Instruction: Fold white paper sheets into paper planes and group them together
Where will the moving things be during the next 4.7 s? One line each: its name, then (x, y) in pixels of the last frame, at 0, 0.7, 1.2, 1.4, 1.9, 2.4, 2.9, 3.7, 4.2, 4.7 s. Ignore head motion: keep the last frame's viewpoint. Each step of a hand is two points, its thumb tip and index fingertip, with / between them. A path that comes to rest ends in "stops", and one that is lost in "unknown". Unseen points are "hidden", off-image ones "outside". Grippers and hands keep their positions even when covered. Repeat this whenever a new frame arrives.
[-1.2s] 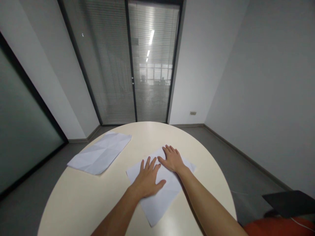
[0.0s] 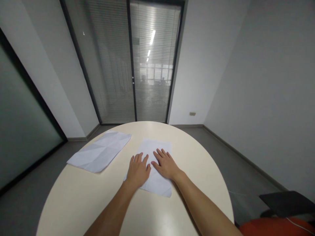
white paper sheet: (152, 166) (148, 158) (154, 162) (155, 163) (151, 161) (150, 160) (151, 160) (151, 160) (157, 170) (154, 164)
left hand: (148, 164)/(148, 156) (142, 161)/(143, 153) (150, 166)/(149, 155) (151, 168)/(150, 156) (147, 164)/(147, 155) (141, 163)/(140, 155) (129, 157)/(124, 152) (145, 167)/(148, 158) (147, 177)/(152, 165) (148, 172)/(150, 161)

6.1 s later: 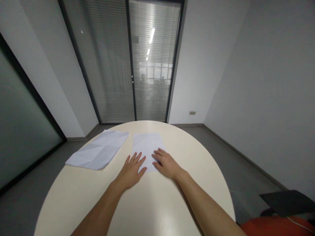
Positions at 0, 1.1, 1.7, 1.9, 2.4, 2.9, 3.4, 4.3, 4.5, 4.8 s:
white paper sheet: (149, 152) (148, 152) (147, 151) (146, 151) (148, 153) (148, 153) (147, 153) (149, 157) stops
left hand: (146, 168)/(146, 158) (144, 171)/(144, 162) (138, 163)/(139, 162) (137, 160)/(136, 165) (134, 156)/(134, 157) (133, 156)/(132, 156) (133, 155)/(129, 147) (134, 158)/(128, 145) (133, 158)/(129, 146) (139, 166)/(139, 154)
right hand: (154, 163)/(152, 155) (157, 171)/(156, 166) (159, 162)/(158, 162) (160, 163)/(159, 161) (162, 157)/(163, 158) (162, 153)/(163, 154) (163, 151)/(166, 155) (165, 150)/(165, 150) (164, 151)/(164, 148) (164, 153)/(163, 147)

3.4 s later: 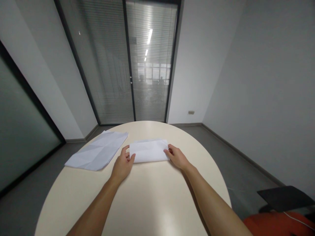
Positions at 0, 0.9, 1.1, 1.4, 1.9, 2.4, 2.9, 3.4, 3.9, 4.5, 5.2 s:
white paper sheet: (149, 151) (151, 156) (151, 156) (151, 157) (153, 160) (157, 162) (153, 163) (152, 164) (153, 162) stops
left hand: (135, 154)/(130, 146) (136, 157)/(130, 145) (135, 157)/(130, 146) (141, 165)/(141, 153) (146, 169)/(150, 164) (148, 166)/(149, 158) (146, 166)/(145, 157) (144, 165)/(145, 157) (148, 169)/(150, 160) stops
right hand: (165, 150)/(168, 153) (166, 149)/(166, 149) (166, 150)/(166, 147) (165, 151)/(165, 146) (157, 156)/(154, 144) (151, 165)/(149, 155) (158, 156)/(160, 147) (156, 160)/(156, 150) (157, 157)/(159, 149) (159, 157)/(161, 149) (159, 157)/(156, 152)

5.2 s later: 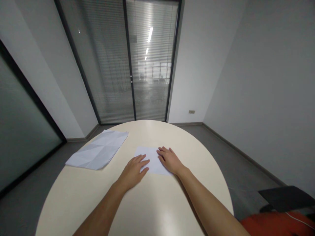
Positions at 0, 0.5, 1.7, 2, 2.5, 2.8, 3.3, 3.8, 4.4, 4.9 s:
white paper sheet: (152, 161) (149, 157) (149, 156) (150, 156) (152, 161) (156, 168) (158, 172) (154, 165) (149, 157) (149, 156)
left hand: (147, 168)/(150, 160) (146, 167)/(146, 157) (144, 164)/(146, 155) (140, 163)/(146, 159) (146, 167)/(150, 163) (147, 171)/(152, 168) (153, 179)/(157, 171) (149, 169)/(151, 160) (142, 162)/(138, 155) (148, 167)/(149, 158)
right hand: (159, 157)/(155, 152) (153, 164)/(151, 154) (153, 166)/(153, 154) (155, 165)/(154, 156) (153, 164)/(155, 152) (156, 157)/(154, 152) (156, 160)/(151, 155) (156, 160)/(155, 152) (152, 176)/(149, 158) (153, 173)/(152, 155)

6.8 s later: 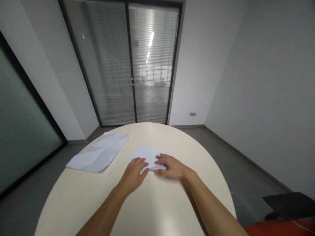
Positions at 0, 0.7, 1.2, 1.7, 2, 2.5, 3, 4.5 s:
left hand: (147, 168)/(149, 165) (145, 166)/(146, 160) (145, 167)/(150, 162) (147, 168)/(151, 164) (148, 168)/(151, 164) (149, 173)/(152, 167) stops
right hand: (156, 174)/(155, 163) (158, 157)/(159, 162) (160, 160)/(155, 154) (153, 165)/(151, 156) (153, 164)/(156, 153) (159, 161)/(160, 152) (166, 156)/(164, 150) (152, 172)/(154, 156)

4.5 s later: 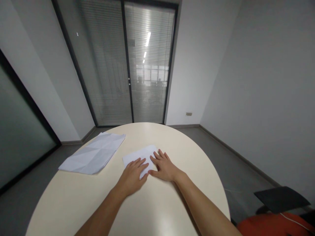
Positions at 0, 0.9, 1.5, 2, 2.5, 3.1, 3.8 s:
right hand: (148, 172)/(150, 156) (152, 166)/(154, 154) (153, 163)/(154, 154) (151, 167)/(154, 154) (151, 168)/(154, 153) (150, 169)/(154, 153) (150, 166)/(153, 154)

